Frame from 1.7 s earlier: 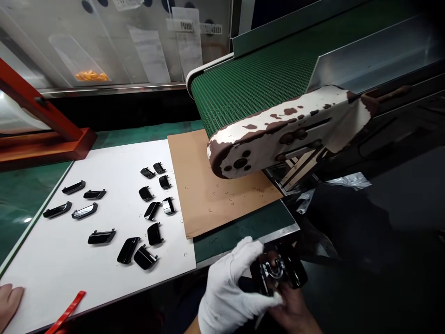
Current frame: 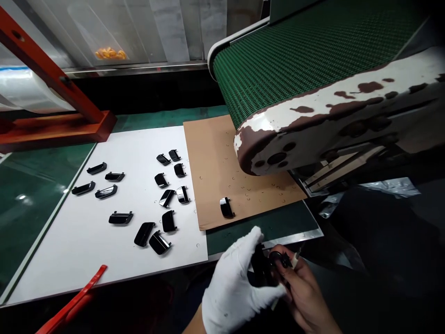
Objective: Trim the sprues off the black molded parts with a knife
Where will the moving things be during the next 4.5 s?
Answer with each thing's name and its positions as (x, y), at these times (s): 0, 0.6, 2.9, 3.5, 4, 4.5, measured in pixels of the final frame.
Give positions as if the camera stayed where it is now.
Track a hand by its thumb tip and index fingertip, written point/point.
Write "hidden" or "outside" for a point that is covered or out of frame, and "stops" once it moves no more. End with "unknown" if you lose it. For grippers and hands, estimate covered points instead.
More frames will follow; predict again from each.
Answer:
glossy black molded part: (259, 267) (254, 263) (259, 272) (266, 293) (269, 299) (269, 300)
white-handled trimming knife: (286, 277) (307, 273) hidden (283, 279) (284, 287) (284, 294)
black plastic sprue: (278, 259) (272, 253) hidden hidden hidden hidden
left hand: (281, 289)/(259, 228) (261, 269)/(257, 231) (286, 299)/(258, 232) outside/(266, 243) outside/(269, 248) outside/(269, 249)
right hand: (274, 256)/(269, 255) (282, 250)/(273, 240) (378, 244)/(364, 230) outside/(285, 295) outside/(269, 280) outside/(273, 283)

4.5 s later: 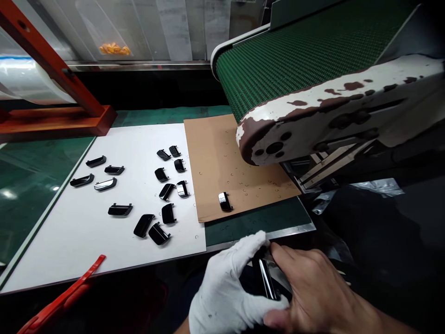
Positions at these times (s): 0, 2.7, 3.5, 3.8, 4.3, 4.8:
glossy black molded part: (225, 201) (225, 201) (229, 211) (253, 244) (262, 264) (265, 268)
glossy black molded part: (264, 276) (136, 186) (140, 190) stops
white-handled trimming knife: (278, 273) hidden (284, 261) (282, 252) (279, 259) (278, 260)
left hand: (291, 308)/(265, 234) (148, 181)/(137, 179) (232, 223)/(233, 190) (271, 277)/(246, 208) (289, 308)/(262, 214) (286, 311)/(265, 222)

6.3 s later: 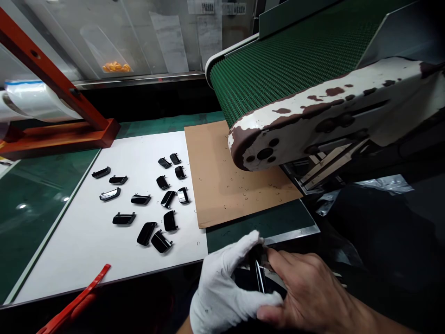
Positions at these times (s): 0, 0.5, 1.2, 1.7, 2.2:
glossy black molded part: (258, 271) (257, 267) (256, 267) (256, 264) (255, 262)
left hand: (279, 303)/(256, 233) (282, 313)/(251, 228) (280, 301)/(251, 229) (281, 301)/(254, 227) (279, 295)/(254, 229)
right hand: (260, 321)/(267, 272) (252, 317)/(263, 258) (259, 313)/(270, 275) (258, 309)/(265, 263) (260, 306)/(271, 280)

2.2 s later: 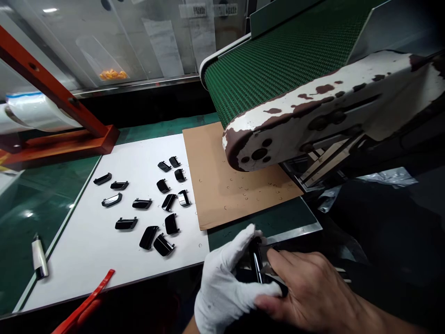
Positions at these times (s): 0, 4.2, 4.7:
glossy black molded part: (257, 263) (145, 187) (145, 187)
left hand: (280, 295)/(253, 230) (34, 273)/(57, 249) (6, 303)/(49, 277)

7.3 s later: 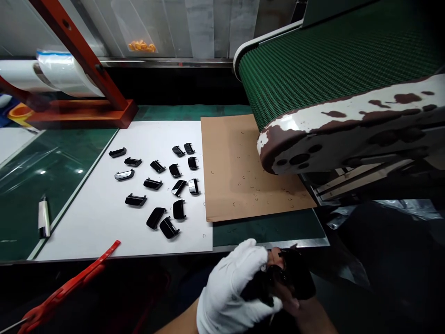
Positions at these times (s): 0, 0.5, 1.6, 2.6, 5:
white-handled trimming knife: hidden hidden (318, 283) (299, 281) (396, 286)
glossy black molded part: (257, 286) (277, 294) (234, 215) (235, 211) (235, 211)
glossy black molded part: (298, 273) (303, 279) (289, 270) (255, 259) (274, 260)
black plastic sprue: (277, 273) (287, 273) (307, 256) (275, 254) hidden
left hand: (278, 301)/(269, 254) (308, 328)/(278, 252) (237, 227)/(240, 203) (269, 272)/(263, 229) (302, 301)/(283, 231)
right hand: (283, 255)/(274, 268) (280, 271)/(271, 271) (304, 258)/(293, 258) (284, 246)/(268, 243) (390, 259)/(370, 256)

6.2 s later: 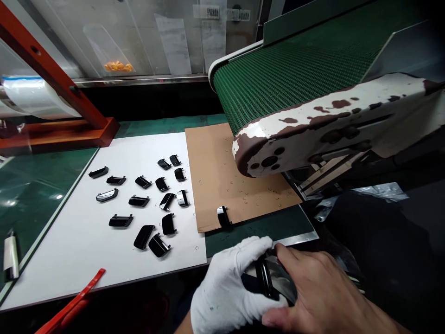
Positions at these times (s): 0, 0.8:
right hand: (264, 321)/(270, 259) (262, 319)/(272, 267)

